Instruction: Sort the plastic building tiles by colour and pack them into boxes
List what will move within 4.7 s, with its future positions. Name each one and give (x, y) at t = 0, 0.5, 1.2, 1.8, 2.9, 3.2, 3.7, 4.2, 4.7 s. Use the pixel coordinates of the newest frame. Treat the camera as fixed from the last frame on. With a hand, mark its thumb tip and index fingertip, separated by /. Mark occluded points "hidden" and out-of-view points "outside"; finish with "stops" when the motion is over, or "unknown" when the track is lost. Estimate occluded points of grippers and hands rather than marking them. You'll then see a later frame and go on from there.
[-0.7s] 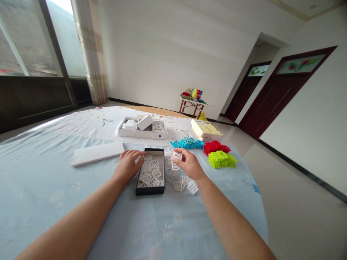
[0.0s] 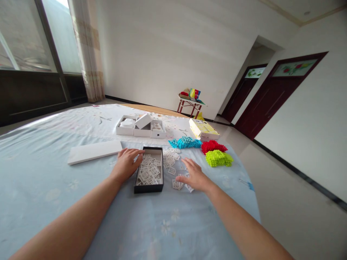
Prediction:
bunch of white plastic tiles: hidden hidden (189, 168) (184, 167) (183, 164) (186, 158) (152, 166) hidden hidden
right hand: (176, 178)/(180, 160) (172, 175)/(178, 157) (188, 172)/(192, 163) (179, 171)/(181, 163) (179, 170)/(179, 165) (180, 161)/(181, 159) (157, 160)/(158, 150) (188, 173)/(191, 166) (182, 181)/(184, 169)

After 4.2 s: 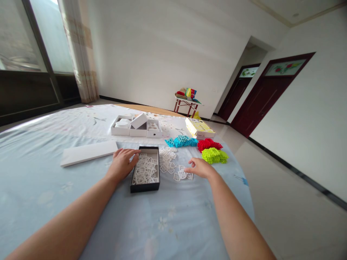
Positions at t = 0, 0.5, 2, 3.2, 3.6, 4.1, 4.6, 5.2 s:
bunch of white plastic tiles: (184, 173) (181, 171) (173, 160) hidden hidden hidden hidden hidden
right hand: (184, 171)/(188, 164) (178, 179)/(181, 167) (170, 167)/(170, 163) (170, 152)/(169, 149) (159, 151)/(159, 148) (164, 159)/(163, 155) (172, 157)/(172, 153) (172, 162)/(169, 158)

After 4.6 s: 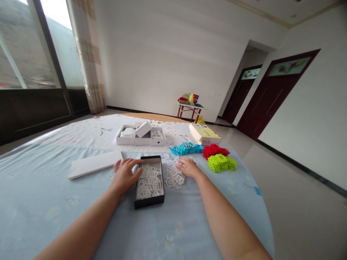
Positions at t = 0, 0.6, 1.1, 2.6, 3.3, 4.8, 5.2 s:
bunch of white plastic tiles: hidden hidden hidden hidden (171, 175) (178, 163) (158, 159)
right hand: (177, 165)/(177, 161) (177, 170)/(174, 166) (176, 168)/(174, 166) (166, 161)/(162, 158) (167, 183)/(164, 172) (174, 166)/(172, 161) (158, 158)/(157, 150)

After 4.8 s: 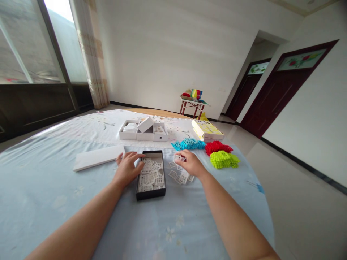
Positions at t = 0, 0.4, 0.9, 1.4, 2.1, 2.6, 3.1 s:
bunch of white plastic tiles: (179, 159) (160, 154) hidden hidden hidden hidden hidden
bunch of white plastic tiles: hidden hidden (184, 171) (184, 171) (183, 169) (183, 166) (177, 156)
right hand: (176, 162)/(174, 157) (160, 153)/(159, 146) (182, 162)/(182, 156) (182, 182)/(178, 166) (183, 174)/(178, 167) (187, 168)/(180, 167) (177, 159)/(174, 156)

